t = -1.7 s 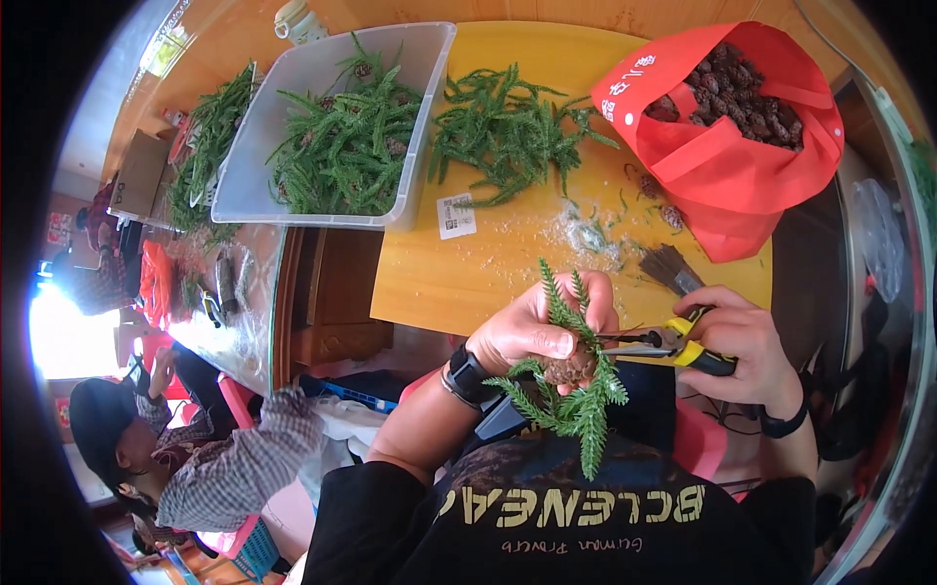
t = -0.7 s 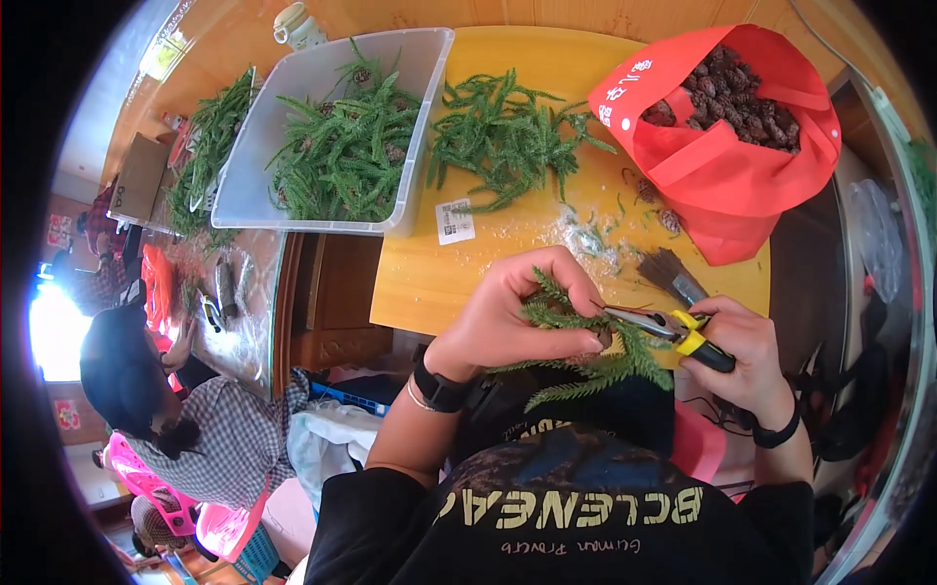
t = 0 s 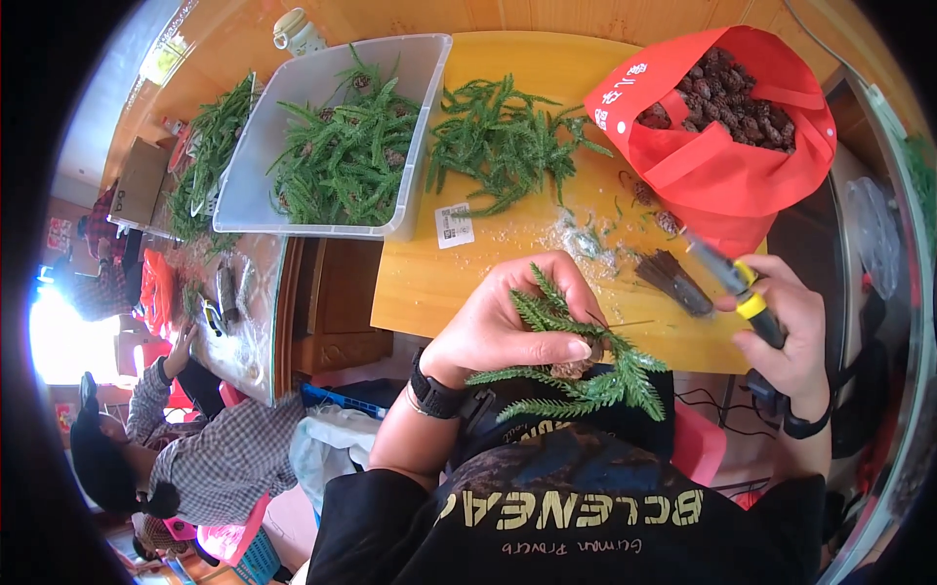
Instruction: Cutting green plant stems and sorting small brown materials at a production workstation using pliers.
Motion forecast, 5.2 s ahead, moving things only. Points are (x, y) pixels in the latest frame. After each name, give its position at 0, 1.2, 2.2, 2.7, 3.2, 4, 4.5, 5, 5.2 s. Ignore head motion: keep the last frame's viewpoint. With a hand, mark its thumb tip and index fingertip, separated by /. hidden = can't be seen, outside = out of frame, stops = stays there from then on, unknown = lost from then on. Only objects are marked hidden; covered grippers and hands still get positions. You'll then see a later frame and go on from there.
yellow and black needle-nose pliers: (741, 287) (659, 222) (685, 323) (691, 290) (689, 308) (687, 306) (688, 301) (721, 285) (706, 279)
green pine sprig with pine cone: (583, 357) (619, 356) (582, 342) (577, 252) (593, 305) (590, 292) (592, 273) (573, 273) (576, 298)
left hand: (587, 353)/(572, 311) (613, 366)/(601, 335) (574, 347)/(554, 307) (598, 283)/(591, 274) (576, 332)/(618, 226) (622, 317)/(582, 272) (601, 286)/(580, 271) (582, 280)/(554, 262) (582, 307)/(561, 279)
right hand: (725, 343)/(736, 312) (668, 305)/(664, 273) (705, 357)/(729, 342) (711, 324)/(734, 320) (711, 330)/(739, 326) (698, 337)/(721, 337) (697, 333)/(723, 335) (725, 332)/(727, 316) (713, 315)/(726, 303)

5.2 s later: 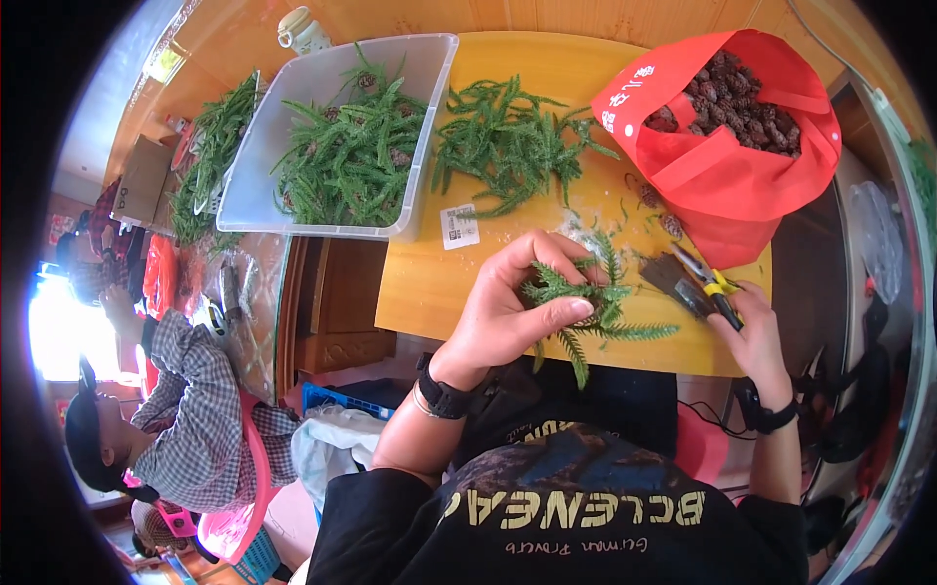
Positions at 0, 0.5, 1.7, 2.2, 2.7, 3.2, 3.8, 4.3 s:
yellow and black needle-nose pliers: (712, 284) hidden (693, 274) stops
green pine sprig with pine cone: (586, 301) (614, 309) (591, 286) (589, 323) (601, 296) (590, 337) (588, 326) (616, 306)
left hand: (591, 311)/(570, 282) (620, 329)/(609, 298) (613, 304)/(585, 268) (612, 338)/(595, 310) (619, 322)/(605, 302) (608, 349)/(602, 322) (616, 347)/(602, 325) (627, 329)/(618, 312)
right hand: (718, 320)/(731, 308) (643, 359)/(666, 308) (647, 309)/(624, 283) (648, 312)/(640, 298) (647, 303)/(653, 285) (648, 329)/(642, 315) (642, 342)/(642, 305) (657, 323)/(676, 306)

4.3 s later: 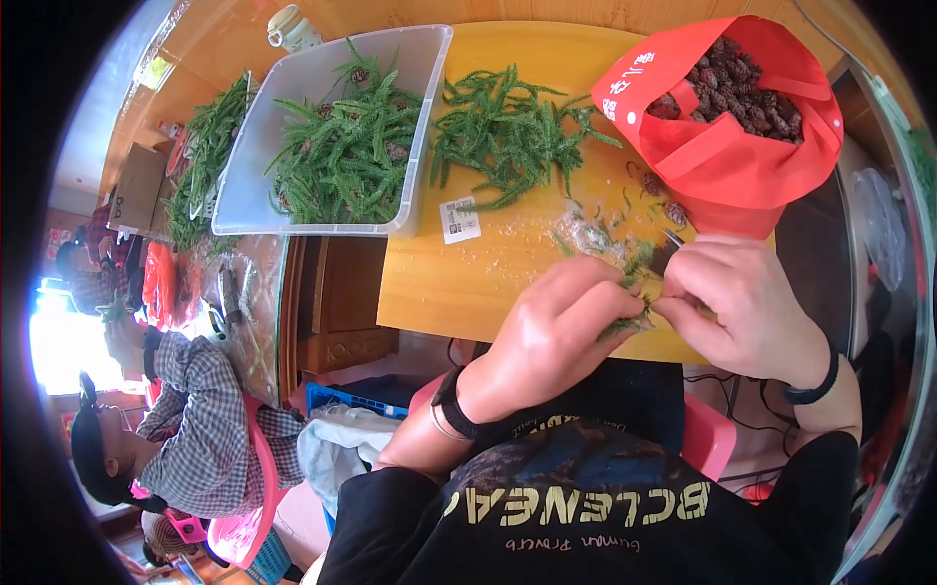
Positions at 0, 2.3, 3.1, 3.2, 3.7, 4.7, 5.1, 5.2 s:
yellow and black needle-nose pliers: (700, 263) (700, 263) (700, 263) (700, 263) (705, 272) (722, 271) (733, 304) (698, 306)
green pine sprig with pine cone: (624, 300) (610, 310) (632, 312) (623, 313) (603, 318) (589, 321) (603, 329) (601, 332)
left hand: (635, 323)/(626, 306) (626, 336)/(614, 312) (638, 335)/(631, 318) (634, 334)/(624, 315) (623, 312)/(607, 292) (600, 297)/(610, 276) (615, 305)/(625, 293) (615, 307)/(626, 295)
right hand: (666, 316)/(685, 299) (671, 330)/(680, 299) (669, 306)/(688, 302) (675, 310)/(685, 302) (726, 324)/(735, 292) (745, 305)/(742, 305) (784, 340)/(729, 345) (739, 355)/(698, 354)

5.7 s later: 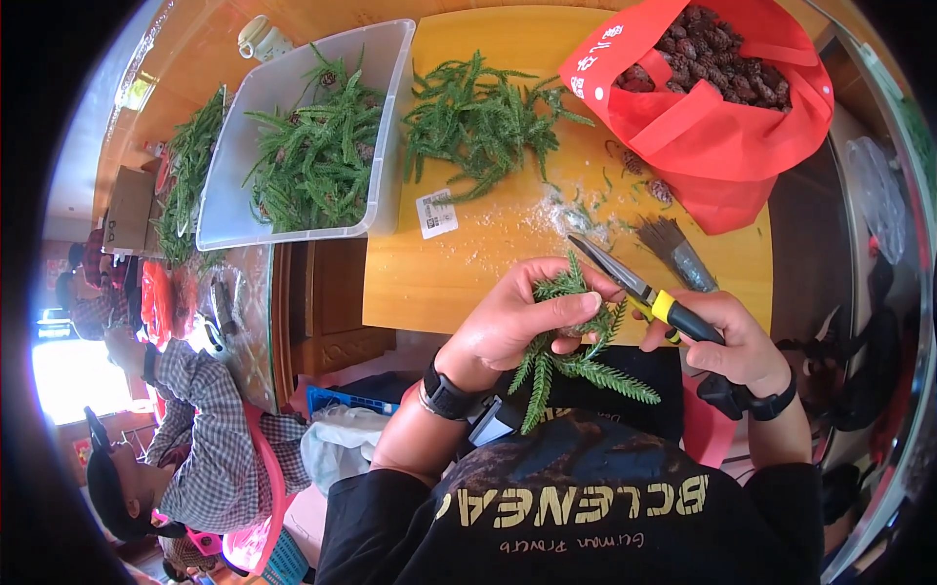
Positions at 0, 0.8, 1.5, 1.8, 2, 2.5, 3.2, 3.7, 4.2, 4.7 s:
yellow and black needle-nose pliers: (651, 298) (655, 304) (673, 253) (694, 290) (682, 309) (681, 313) (680, 318) (687, 337) (691, 369) (702, 402)
green pine sprig with pine cone: (574, 332) (570, 336) (575, 325) (571, 300) (570, 300) (570, 302) (569, 304) (573, 308) (581, 320) (591, 369)
left hand: (593, 299)/(605, 291) (592, 303)/(610, 294) (594, 310)/(602, 293) (594, 312)/(586, 283) (593, 315)/(580, 280) (590, 313)/(585, 286) (592, 320)/(585, 292) (592, 333)/(581, 302) (593, 351)/(594, 316) (596, 413)/(605, 387)
right hand: (694, 357)/(654, 337) (688, 356)/(659, 338) (690, 316)/(685, 298) (698, 359)/(695, 324) (686, 372)/(698, 333) (691, 364)/(697, 338) (688, 364)/(700, 350) (702, 393)/(736, 361) (720, 420)/(713, 398) (752, 413)/(754, 412)

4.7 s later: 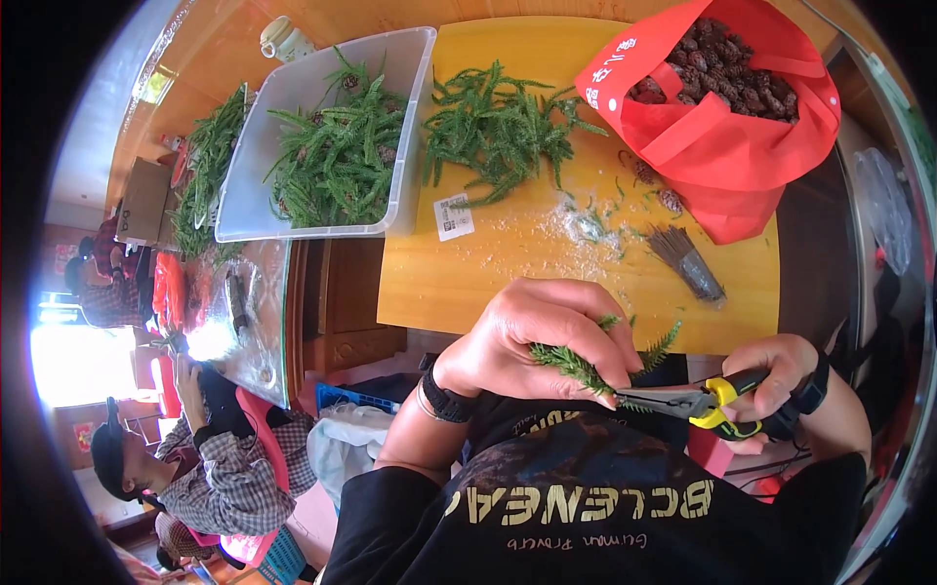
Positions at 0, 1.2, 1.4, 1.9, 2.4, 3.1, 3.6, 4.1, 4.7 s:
yellow and black needle-nose pliers: (707, 404) (688, 306) (685, 308) (685, 317) (688, 322) (686, 322) (692, 306) (699, 293) (695, 295)
green pine sprig with pine cone: (600, 366) (561, 303) (562, 303) (564, 309) (572, 314) (567, 313) (567, 298) stops
left hand: (604, 409)/(614, 384) (587, 334)/(570, 295) (587, 330)/(574, 296) (585, 331)/(577, 309) (592, 338)/(581, 318) (589, 341)/(570, 318) (594, 325)/(581, 297) (595, 343)/(570, 314) (594, 340)/(561, 307)
right hand: (756, 416)/(758, 417) (697, 350)/(708, 320) (695, 345)/(709, 319) (696, 339)/(714, 323) (697, 349)/(714, 326) (691, 348)/(712, 325) (699, 327)/(710, 306) (716, 311)/(718, 287) (709, 318)/(725, 297)

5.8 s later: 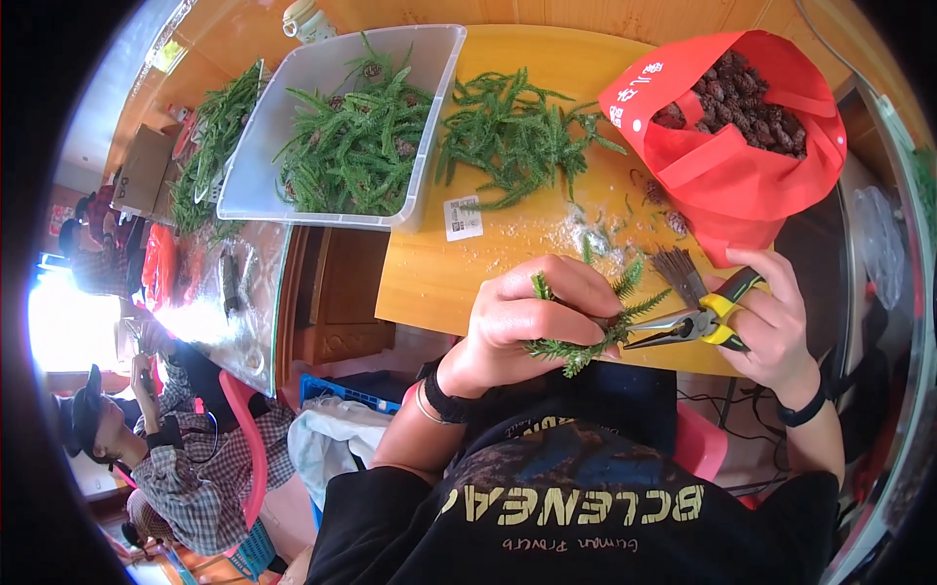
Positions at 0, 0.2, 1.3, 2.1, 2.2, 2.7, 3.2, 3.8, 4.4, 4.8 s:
yellow and black needle-nose pliers: (709, 322) (709, 322) (704, 309) (711, 264) (684, 247) (661, 195) (762, 227) (743, 304) (732, 296) (732, 290)
green pine sprig with pine cone: (594, 325) (595, 326) (591, 302) (574, 275) (585, 277) (598, 295) (362, 127) (349, 155) stops
left hand: (612, 364)/(599, 339) (612, 366)/(601, 340) (618, 334)/(599, 312) (560, 266)/(544, 221) (576, 275)/(555, 234) (599, 295)/(572, 261) (327, 115)/(319, 107) (505, 195)/(522, 197) (646, 245)/(650, 232) (644, 243)/(640, 241)
right hand: (717, 328)/(734, 313) (716, 330)/(731, 310) (708, 337)/(730, 319) (658, 329)/(672, 276) (625, 321)/(655, 268) (633, 265)/(668, 282) (735, 282)/(729, 283) (753, 331)/(760, 332) (737, 331)/(749, 317) (715, 307)/(726, 291)

